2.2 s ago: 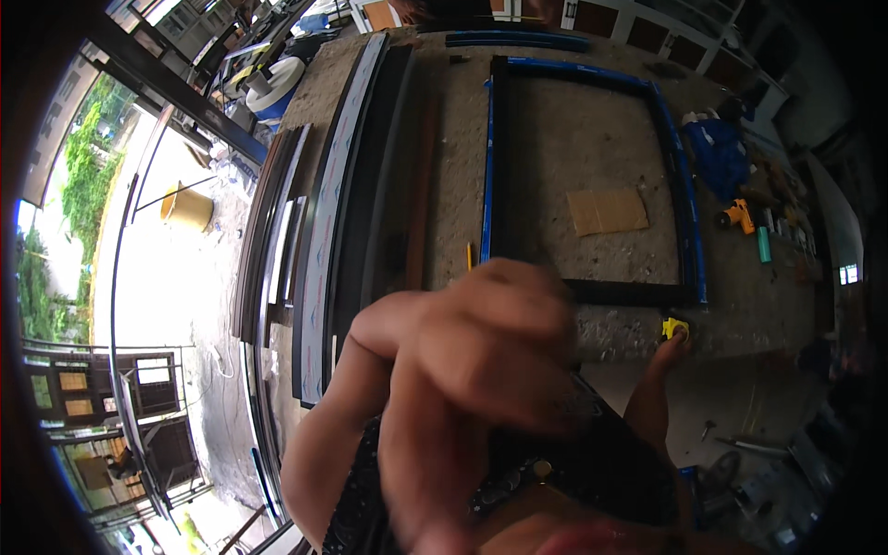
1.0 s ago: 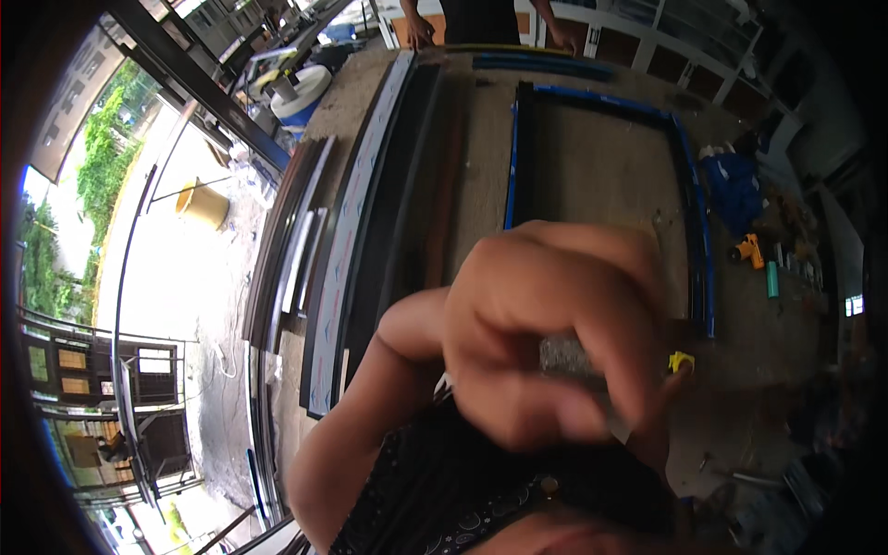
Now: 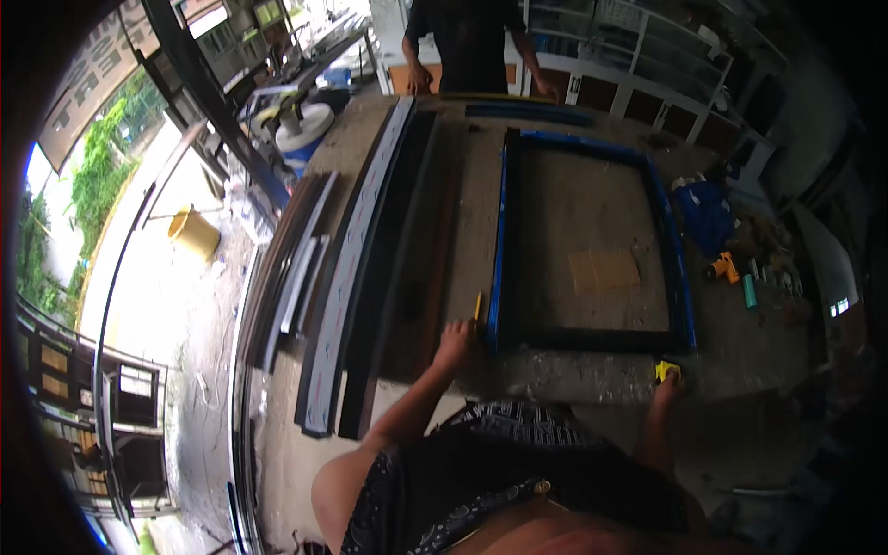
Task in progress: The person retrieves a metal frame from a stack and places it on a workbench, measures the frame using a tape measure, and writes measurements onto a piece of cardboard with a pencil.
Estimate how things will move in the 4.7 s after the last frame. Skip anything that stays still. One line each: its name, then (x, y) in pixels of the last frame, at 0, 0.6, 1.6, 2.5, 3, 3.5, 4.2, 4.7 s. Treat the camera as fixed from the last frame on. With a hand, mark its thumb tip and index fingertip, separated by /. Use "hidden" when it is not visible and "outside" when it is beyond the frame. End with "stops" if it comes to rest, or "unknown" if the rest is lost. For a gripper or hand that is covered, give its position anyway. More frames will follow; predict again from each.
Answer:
small black vape device: (407, 284) (412, 288) (501, 257) (642, 419) (600, 418) (460, 287) (417, 305) (405, 309)
left hand: (475, 343)/(472, 318) (417, 295)/(410, 291) (495, 263)/(472, 234) (569, 423)/(599, 417) (607, 450)/(616, 440) (457, 304)/(452, 282) (421, 307)/(418, 308) (484, 354)/(478, 349)

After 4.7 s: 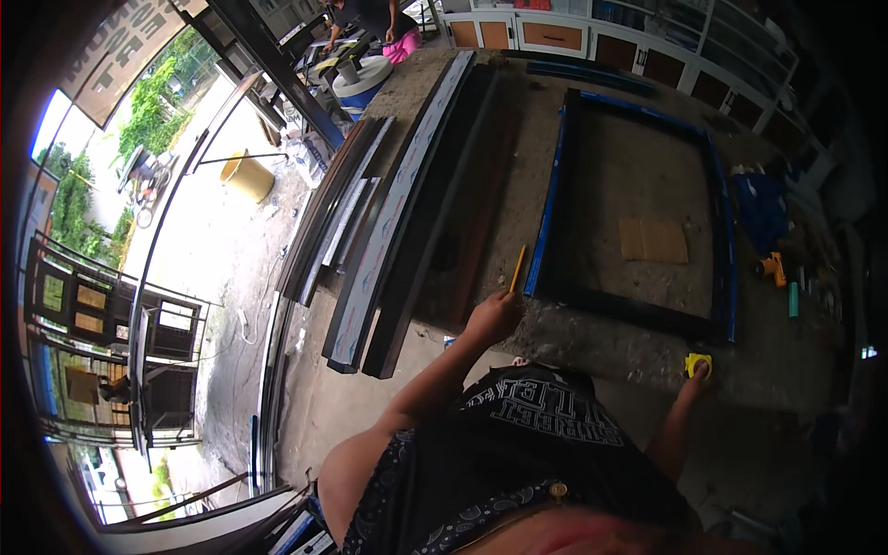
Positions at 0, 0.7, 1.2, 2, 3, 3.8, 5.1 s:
left hand: (520, 308)/(515, 302) (515, 318)/(487, 304) (508, 314)/(483, 306) (513, 309)/(487, 304) (512, 313)/(488, 307) (509, 316)/(488, 308) (508, 359)/(486, 352)
right hand: (706, 362)/(707, 369) (743, 357)/(748, 358) (740, 355)/(752, 358) (828, 227)/(831, 215) (753, 356)/(762, 365) (748, 357)/(761, 364) (745, 366)/(754, 371)

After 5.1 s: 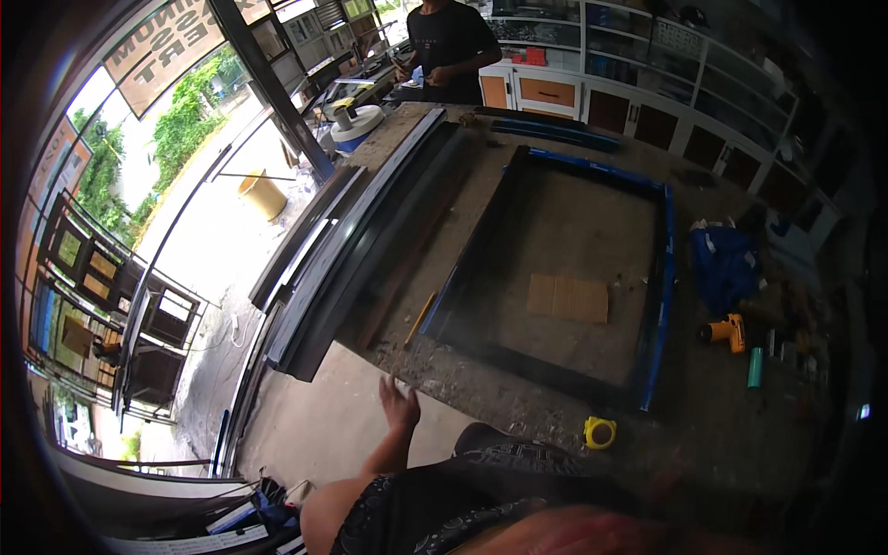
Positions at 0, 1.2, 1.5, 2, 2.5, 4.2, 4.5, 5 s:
left hand: (415, 390)/(397, 381) (144, 384)/(135, 366) (139, 376)/(132, 357) (145, 366)/(139, 352) (142, 355)/(138, 344) (535, 381)/(542, 352) (527, 379)/(534, 356) (529, 385)/(530, 356)
right hand: (684, 439)/(696, 445) (390, 335)/(409, 310) (387, 317)/(402, 298) (396, 305)/(408, 293) (400, 318)/(408, 305) (586, 435)/(614, 412) (586, 435)/(605, 415) (620, 413)/(602, 401)

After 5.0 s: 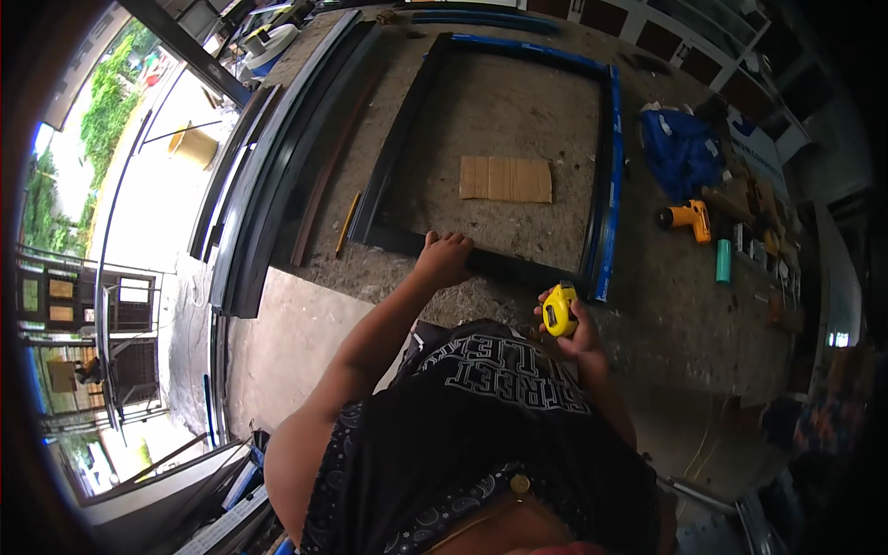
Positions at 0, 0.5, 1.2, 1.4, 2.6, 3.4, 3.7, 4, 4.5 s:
yellow tape measure: (559, 311) (542, 316) (633, 354) (628, 348) (623, 341) (619, 344) (615, 338) (615, 338) (621, 333)
left hand: (473, 277)/(470, 245) (481, 284)/(479, 283) (361, 246)/(362, 247) (367, 247)/(368, 250) (360, 245)/(362, 250) (361, 243)/(361, 246) (363, 237)/(360, 240) stops
right hand: (576, 302)/(554, 289) (527, 322)/(543, 309) (614, 331)/(619, 336) (609, 325)/(613, 328) (600, 313)/(610, 317) (597, 314)/(605, 326) (595, 309)/(601, 326) (594, 309)/(602, 325) (599, 307)/(609, 322)

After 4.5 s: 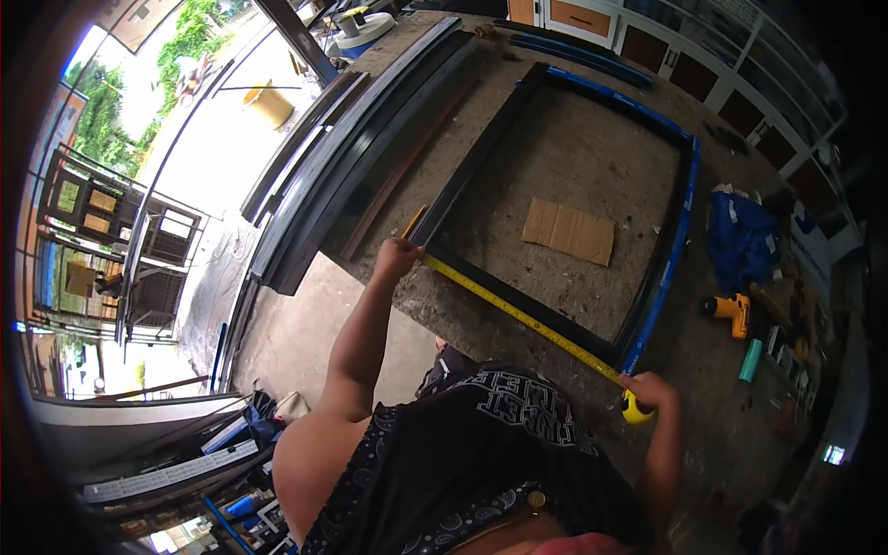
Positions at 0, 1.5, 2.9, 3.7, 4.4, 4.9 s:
yellow tape measure: (635, 407) (639, 385) (566, 430) (562, 383) hidden hidden
yellow pencil: (413, 222) (413, 222) (413, 222) (379, 237) (489, 190) (508, 193)
left hand: (422, 251)/(416, 252) (419, 239)/(411, 236) (456, 302)/(454, 302) (367, 238)/(364, 237) (504, 188)/(501, 189) (537, 203)/(527, 200)
right hand: (623, 377)/(628, 394) (622, 362)/(638, 363) (554, 396)/(573, 387) (565, 302)/(575, 294) (538, 248)/(561, 223) (540, 248)/(559, 226)

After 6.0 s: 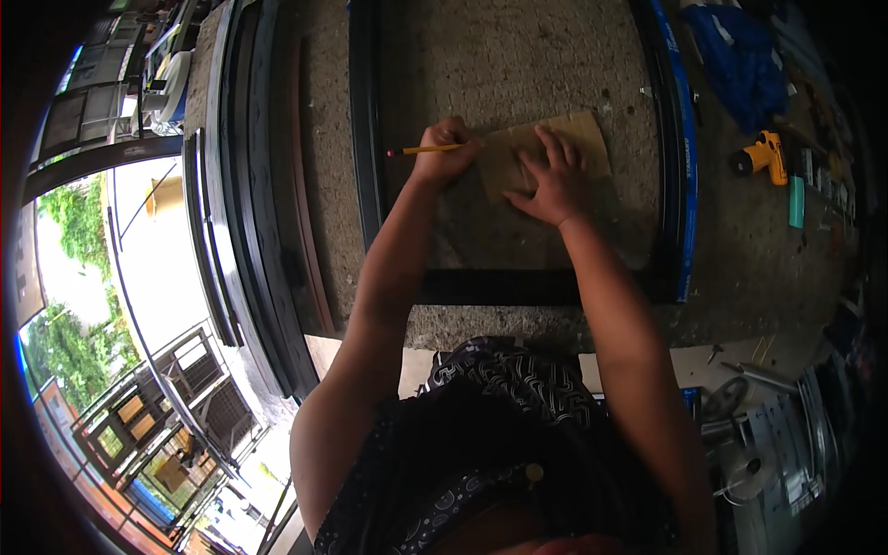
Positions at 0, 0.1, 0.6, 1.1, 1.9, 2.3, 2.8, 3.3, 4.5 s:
yellow pencil: (434, 148) (432, 144) (435, 146) (433, 143) (438, 153) (441, 155) (440, 155) (440, 155) (381, 243)
left hand: (477, 141)/(466, 144) (476, 139)/(465, 143) (477, 139)/(466, 143) (477, 140)/(465, 143) (479, 144)/(466, 147) (479, 144)/(466, 148) (478, 145)/(466, 147) (477, 142)/(466, 145) (390, 230)/(360, 220)

